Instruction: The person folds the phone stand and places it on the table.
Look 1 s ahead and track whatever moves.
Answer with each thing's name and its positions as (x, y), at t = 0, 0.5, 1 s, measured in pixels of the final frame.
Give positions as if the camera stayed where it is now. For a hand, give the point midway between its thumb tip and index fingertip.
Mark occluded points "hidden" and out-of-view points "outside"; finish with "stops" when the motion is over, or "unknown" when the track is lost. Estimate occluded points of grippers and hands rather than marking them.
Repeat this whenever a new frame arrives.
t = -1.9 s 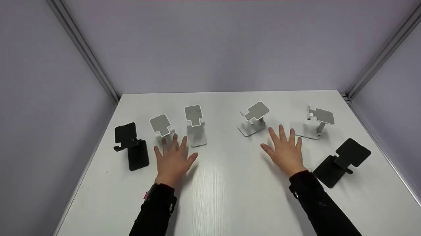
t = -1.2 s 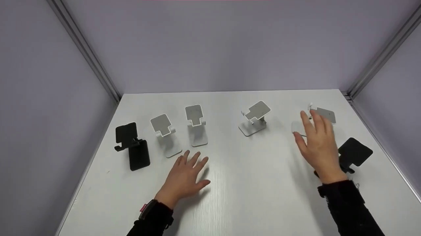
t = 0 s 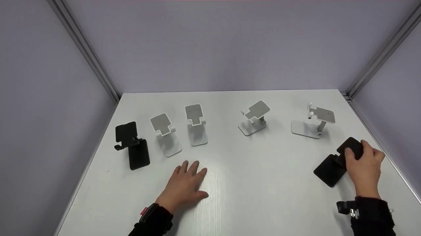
right hand: (356, 145) (353, 149) (346, 147)

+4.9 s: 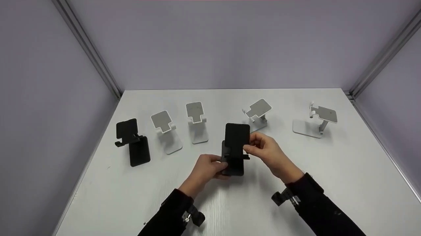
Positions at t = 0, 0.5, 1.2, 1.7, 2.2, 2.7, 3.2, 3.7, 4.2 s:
right hand: (244, 147) (245, 147) (244, 144) (245, 142) (245, 141) (245, 140) (245, 133) (247, 131) (247, 136)

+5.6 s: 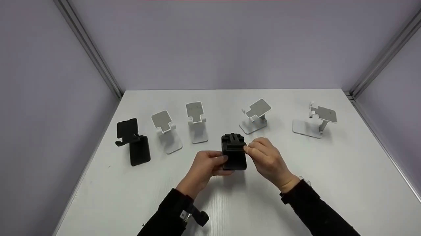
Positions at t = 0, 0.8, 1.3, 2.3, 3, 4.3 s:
right hand: (244, 149) (243, 154) (241, 155) (241, 157) (241, 158) (245, 161)

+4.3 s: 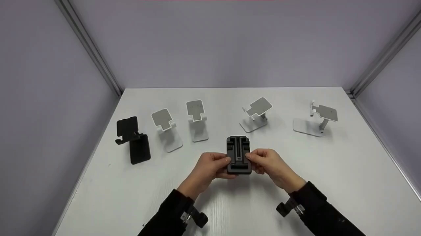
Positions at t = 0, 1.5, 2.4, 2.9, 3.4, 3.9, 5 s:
black folding phone stand: (239, 155) (269, 176) (273, 178) stops
left hand: (233, 160) (202, 168) (190, 174) stops
right hand: (246, 159) (275, 179) (282, 182) (282, 181) (295, 151) (325, 126) (329, 120)

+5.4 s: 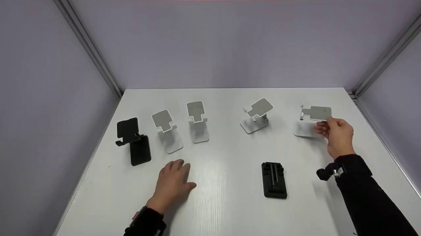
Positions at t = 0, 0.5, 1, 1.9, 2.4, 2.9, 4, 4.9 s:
white folding phone stand: (314, 121) (288, 125) (263, 136) (241, 158) (240, 160) (235, 154) (234, 157) (234, 162)
left hand: (190, 176) (192, 174) (205, 164) (229, 161) (231, 169) (228, 166) (228, 169) (230, 172)
right hand: (326, 119) (303, 121) (277, 130) (253, 146) (249, 144) (246, 151) stops

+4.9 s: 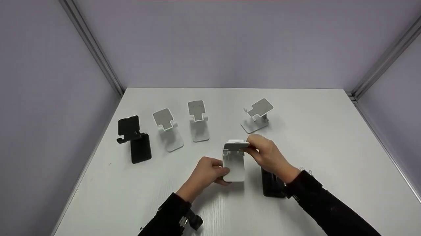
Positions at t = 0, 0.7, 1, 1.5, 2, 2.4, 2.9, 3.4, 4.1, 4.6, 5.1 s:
white folding phone stand: (234, 160) (233, 159) (232, 159) (230, 155) (229, 154) (228, 153) (228, 152) (227, 151) (233, 157) (236, 165) (237, 175)
left hand: (229, 170) (228, 169) (226, 171) (225, 163) (225, 161) (223, 160) (221, 155) (222, 155) (228, 161) (230, 170) (229, 181)
right hand: (244, 150) (243, 144) (242, 144) (238, 154) (238, 156) (237, 157) (239, 158) (236, 161) (240, 157) (243, 165) (244, 176)

